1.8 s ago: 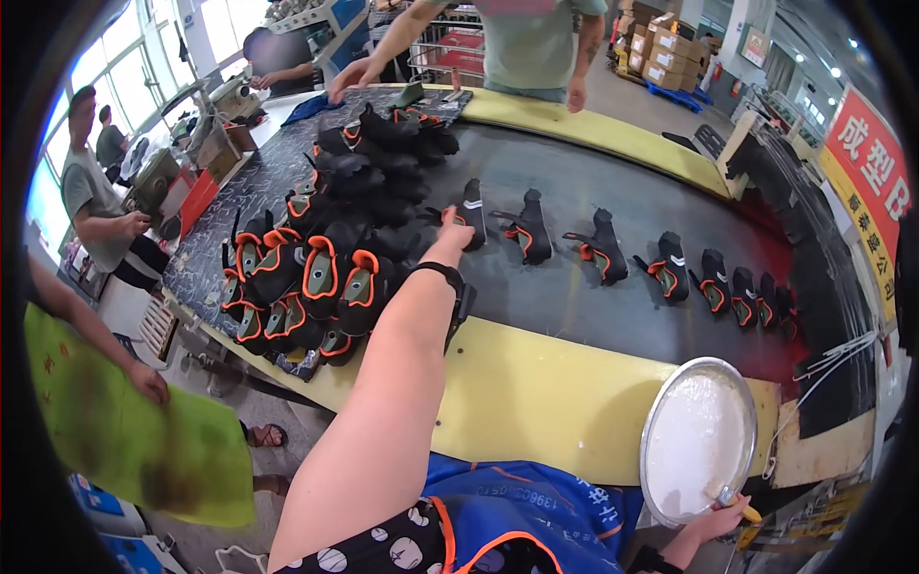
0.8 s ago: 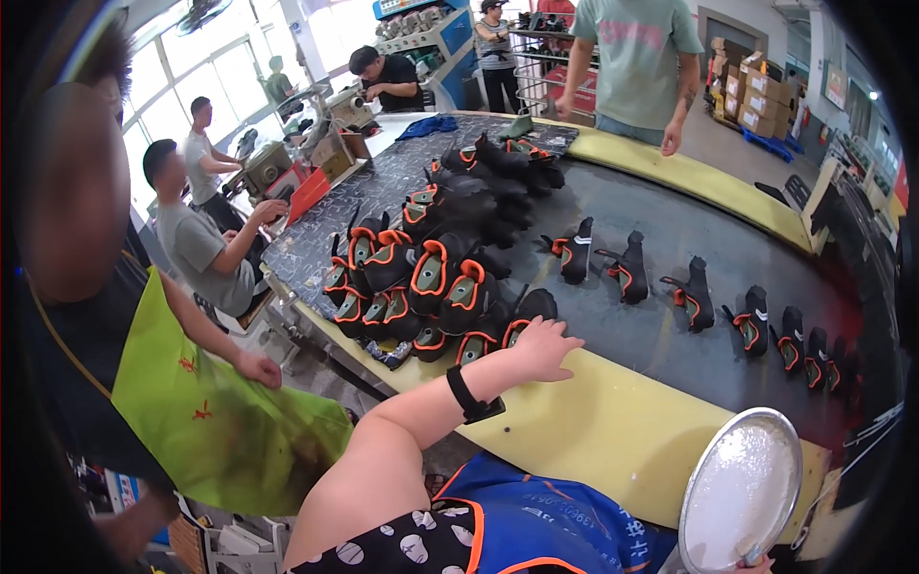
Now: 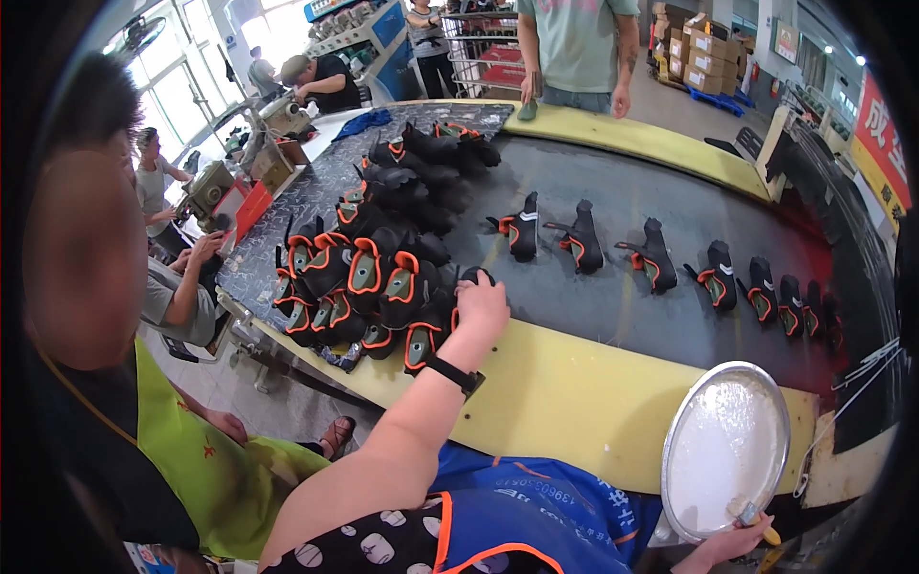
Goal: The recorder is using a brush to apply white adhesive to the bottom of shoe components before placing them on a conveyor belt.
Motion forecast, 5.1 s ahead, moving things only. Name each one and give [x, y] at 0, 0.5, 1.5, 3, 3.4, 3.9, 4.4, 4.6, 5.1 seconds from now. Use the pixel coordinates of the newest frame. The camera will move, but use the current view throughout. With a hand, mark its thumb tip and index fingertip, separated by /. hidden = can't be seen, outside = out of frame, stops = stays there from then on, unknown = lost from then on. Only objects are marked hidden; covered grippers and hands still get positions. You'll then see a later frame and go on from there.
yellow-handled glue brush: [755, 521] [758, 522] [756, 520] hidden hidden [749, 529] [740, 525] [737, 505] [716, 472]
black shoe upper with orange trim: hidden hidden [446, 147] [394, 151] [522, 317] [562, 420] [568, 394] [524, 382] [507, 364]
left hand: [502, 309]/[492, 289] [502, 310]/[492, 292] [442, 151]/[426, 148] [396, 164]/[390, 162] [495, 312]/[488, 294] [566, 425]/[582, 409] [537, 446]/[565, 429] [498, 420]/[506, 398] [490, 382]/[495, 333]
right hand: [772, 517]/[757, 508] [769, 517]/[751, 513] [768, 513]/[752, 510] [764, 507]/[750, 504] [765, 509]/[750, 504] [750, 520]/[752, 517] [760, 522]/[748, 516] [755, 500]/[745, 495] [705, 471]/[716, 475]

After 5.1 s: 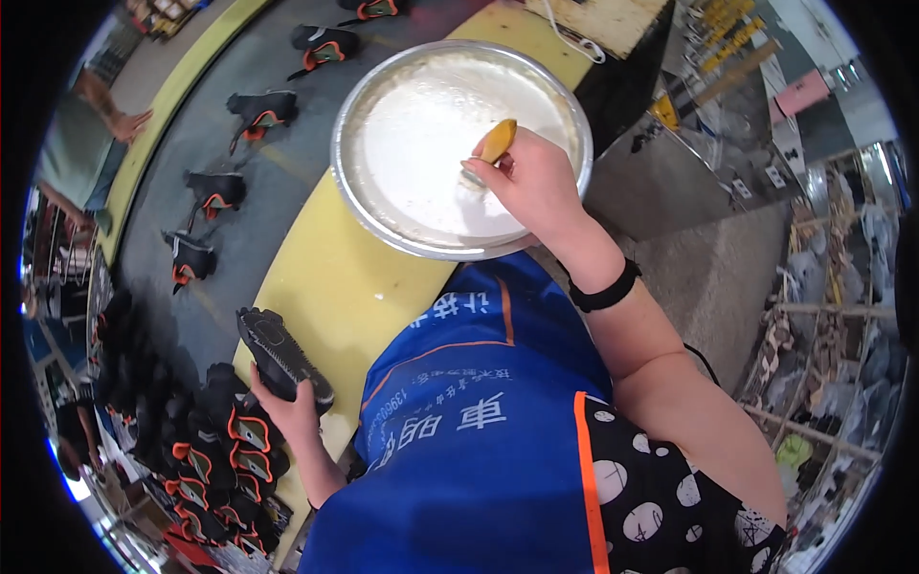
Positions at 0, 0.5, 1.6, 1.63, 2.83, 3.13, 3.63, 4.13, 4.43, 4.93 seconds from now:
yellow-handled glue brush: [488, 152] [508, 140] [480, 243] [474, 249] [462, 172] [444, 238] [445, 152] [516, 143] [586, 139] [582, 138]
black shoe upper with orange trim: [284, 359] [263, 360] [377, 288] [378, 288] [362, 293] [345, 281] [362, 306] [293, 307] [250, 351] [258, 349]
left hand: [299, 384]/[252, 364] [233, 408]/[265, 326] [348, 348]/[356, 258] [350, 348]/[357, 258] [342, 374]/[329, 273] [344, 357]/[311, 265] [345, 382]/[323, 285] [282, 379]/[264, 303] [270, 373]/[232, 360] [284, 376]/[277, 385]
right hand: [478, 167]/[494, 153] [486, 143]/[496, 136] [460, 255]/[456, 224] [458, 265]/[450, 235] [429, 167]/[450, 176] [414, 225]/[436, 232] [413, 156]/[427, 155] [494, 130]/[502, 135] [596, 117]/[583, 130] [592, 117]/[580, 132]

